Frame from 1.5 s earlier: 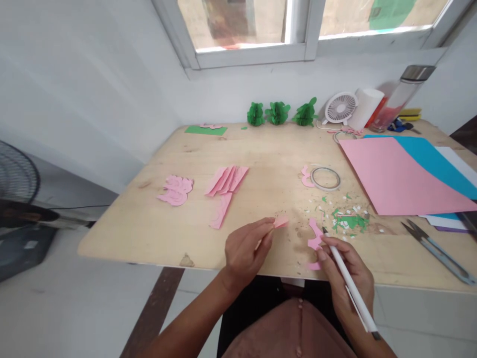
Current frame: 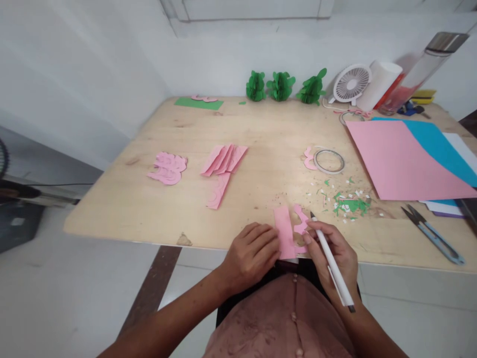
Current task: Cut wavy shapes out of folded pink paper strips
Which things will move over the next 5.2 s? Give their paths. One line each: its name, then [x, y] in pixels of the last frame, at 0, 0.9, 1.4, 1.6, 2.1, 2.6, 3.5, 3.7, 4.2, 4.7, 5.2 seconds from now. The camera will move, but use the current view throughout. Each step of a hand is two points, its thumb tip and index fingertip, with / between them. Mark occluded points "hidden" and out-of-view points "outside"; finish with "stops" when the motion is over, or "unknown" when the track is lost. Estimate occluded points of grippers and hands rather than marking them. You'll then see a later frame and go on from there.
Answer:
wavy pink paper template: [301, 227] [300, 225] [300, 226] [297, 225] [286, 228] stops
white pen: [332, 263] [331, 260] [332, 260] [328, 259] [303, 252] [311, 266] [302, 261] stops
left hand: [278, 252]/[284, 248] [277, 242]/[284, 238] [278, 238]/[285, 234] [278, 239]/[284, 236] [276, 238]/[282, 237] [276, 239]/[279, 235] [277, 233]/[279, 231] [278, 235]/[280, 231] [280, 235]/[281, 231] [279, 234]/[281, 230] [281, 234]/[284, 225]
right hand: [306, 236]/[307, 228] [305, 234]/[305, 227] [305, 235]/[307, 227] [303, 234]/[303, 227] [293, 233]/[289, 224] [299, 248]/[293, 233] [294, 247]/[285, 230] [296, 246]/[287, 229] [296, 249]/[286, 232] stops

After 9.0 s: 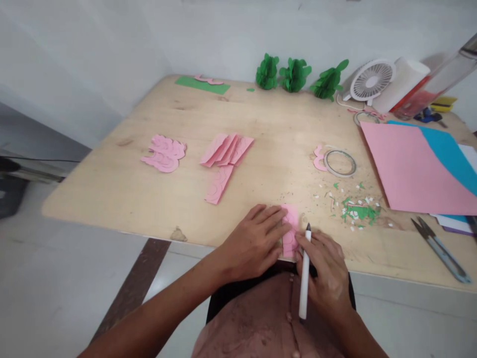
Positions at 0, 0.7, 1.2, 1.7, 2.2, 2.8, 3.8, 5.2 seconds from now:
white pen: [306, 272] [306, 270] [348, 278] [318, 278] [317, 282] [316, 279] [317, 280] [318, 212]
left hand: [280, 247]/[293, 229] [284, 243]/[287, 231] [285, 243]/[287, 234] [284, 243]/[289, 230] [284, 242]/[290, 228] [277, 238]/[288, 217] [282, 241]/[290, 226] [282, 239]/[288, 224]
right hand: [303, 255]/[295, 240] [300, 252]/[295, 240] [324, 253]/[317, 236] [303, 252]/[294, 240] [302, 251]/[294, 242] [302, 252]/[292, 240] [303, 250]/[294, 240] [290, 206]/[288, 207]

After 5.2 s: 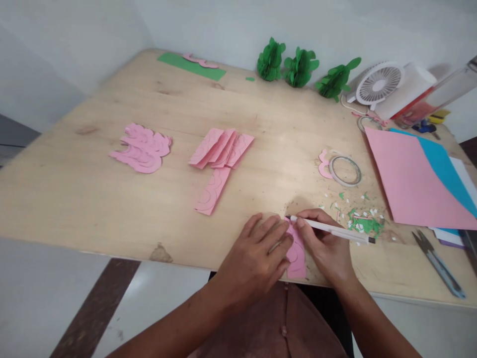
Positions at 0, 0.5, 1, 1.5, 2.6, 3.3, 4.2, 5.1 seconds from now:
white pen: [330, 230] [330, 232] [331, 235] [336, 231] [330, 231] [334, 230] [334, 237] [339, 249]
right hand: [298, 220]/[295, 220] [298, 222]/[294, 222] [299, 223]/[295, 225] [301, 221]/[299, 221] [297, 221]/[294, 222] [300, 220]/[298, 219] [301, 225]/[299, 225] [306, 233]/[302, 234]

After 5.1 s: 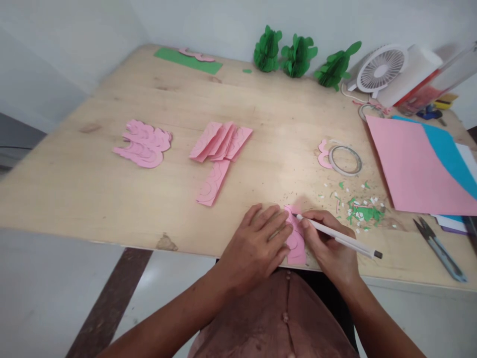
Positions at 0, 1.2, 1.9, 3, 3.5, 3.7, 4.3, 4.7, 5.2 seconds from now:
white pen: [337, 235] [345, 244] [347, 250] [348, 257] [346, 254] stops
right hand: [305, 221]/[301, 222] [310, 228]/[307, 227] [312, 233]/[309, 232] [311, 239]/[308, 239] [310, 239]/[307, 240] [309, 238]/[305, 239] [313, 236]/[310, 237] stops

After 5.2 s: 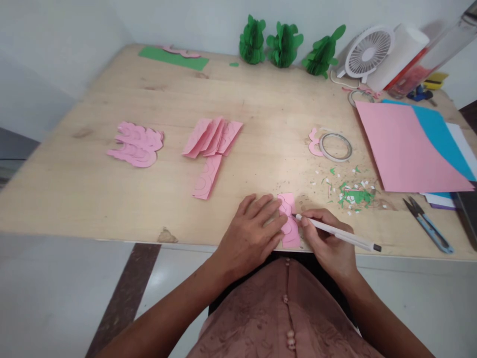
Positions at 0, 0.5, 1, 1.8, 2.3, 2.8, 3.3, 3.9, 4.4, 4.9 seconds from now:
white pen: [336, 232] [335, 233] [336, 233] [335, 230] [338, 234] [342, 241] [345, 247] [347, 252] [356, 254] [339, 265]
right hand: [303, 220]/[300, 221] [302, 221]/[299, 222] [302, 222]/[300, 222] [302, 220]/[299, 222] [305, 223]/[302, 225] [308, 227]/[305, 230] [310, 230]/[307, 233] [311, 234]/[308, 236] [316, 235]/[313, 237] [303, 247]/[298, 248]

